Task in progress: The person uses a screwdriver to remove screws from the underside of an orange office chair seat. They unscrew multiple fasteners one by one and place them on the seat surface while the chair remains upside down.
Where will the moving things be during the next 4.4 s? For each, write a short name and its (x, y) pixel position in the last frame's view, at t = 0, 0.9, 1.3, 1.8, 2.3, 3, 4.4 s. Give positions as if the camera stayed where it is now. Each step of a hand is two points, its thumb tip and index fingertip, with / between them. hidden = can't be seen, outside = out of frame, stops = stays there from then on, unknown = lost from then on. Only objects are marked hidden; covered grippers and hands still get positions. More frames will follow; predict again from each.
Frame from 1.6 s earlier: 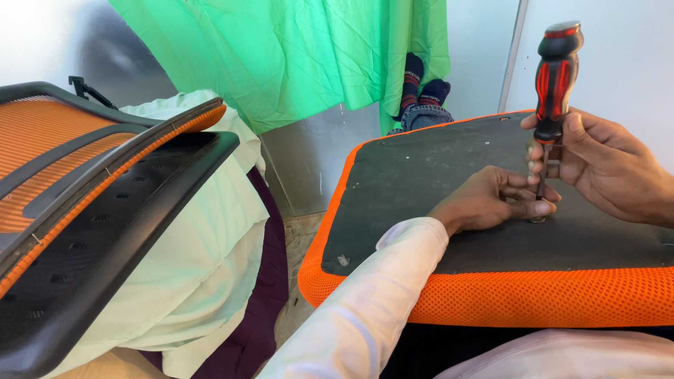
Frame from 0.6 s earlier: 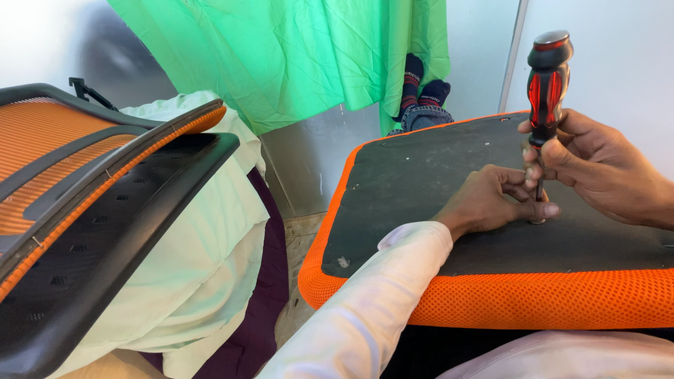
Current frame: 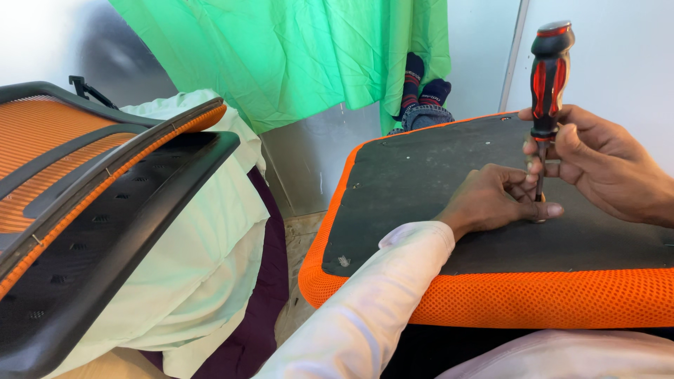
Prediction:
red and black screwdriver: (546, 114) (565, 109) (583, 100) (575, 109) (634, 84) (592, 101) (629, 107)
dark screw with washer: (539, 216) (534, 210) (522, 210) (501, 200) (501, 193) (488, 180) (447, 184)
left hand: (556, 217)/(531, 211) (553, 225)/(539, 205) (532, 206)/(530, 201) (511, 191)/(501, 193) (508, 185)/(510, 182) (473, 136)/(475, 142) (452, 185)/(439, 171)
right hand: (561, 123)/(522, 120) (565, 123)/(535, 120) (580, 106)/(549, 110) (574, 113)/(549, 118) (627, 81)/(613, 84) (585, 106)/(569, 112) (632, 109)/(610, 121)

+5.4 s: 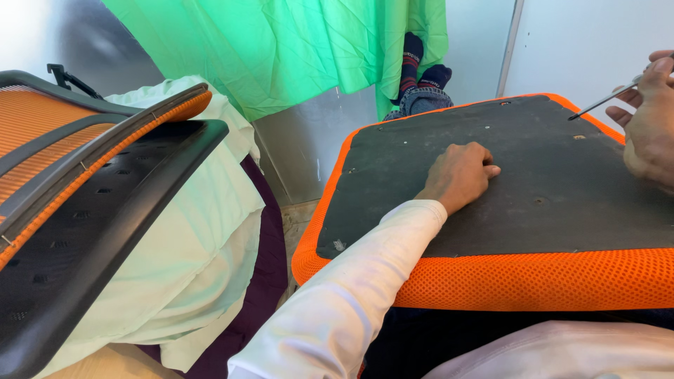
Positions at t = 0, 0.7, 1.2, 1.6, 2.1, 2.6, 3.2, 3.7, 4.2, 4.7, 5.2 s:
red and black screwdriver: (648, 79) (653, 80) (633, 117) (635, 108) (602, 148) (648, 152) (660, 113) (605, 97) (570, 100) (599, 98) (579, 102)
orange chair seat with black underside: (493, 194) (493, 194) (495, 191) (501, 197) (493, 193) (496, 195) (490, 188) (483, 181) (479, 177) (473, 177) (473, 177)
left hand: (497, 170)/(491, 163) (364, 165)/(370, 158) (354, 193)/(326, 213) (374, 208)/(351, 215) (443, 231)/(422, 204) (464, 231)/(441, 207) (534, 217)/(503, 219) (553, 200)/(510, 158) (510, 181)/(482, 156) (485, 180)/(494, 168) (490, 178)/(480, 152)
right hand: (663, 72)/(648, 72) (658, 70)/(657, 66) (603, 113)/(609, 111) (625, 100)/(629, 101) (579, 166)/(576, 159) (632, 190)/(621, 185) (628, 119)/(637, 114) (589, 116)/(589, 86) (562, 96)/(554, 92) (594, 78)/(586, 86) (583, 83)/(573, 82)

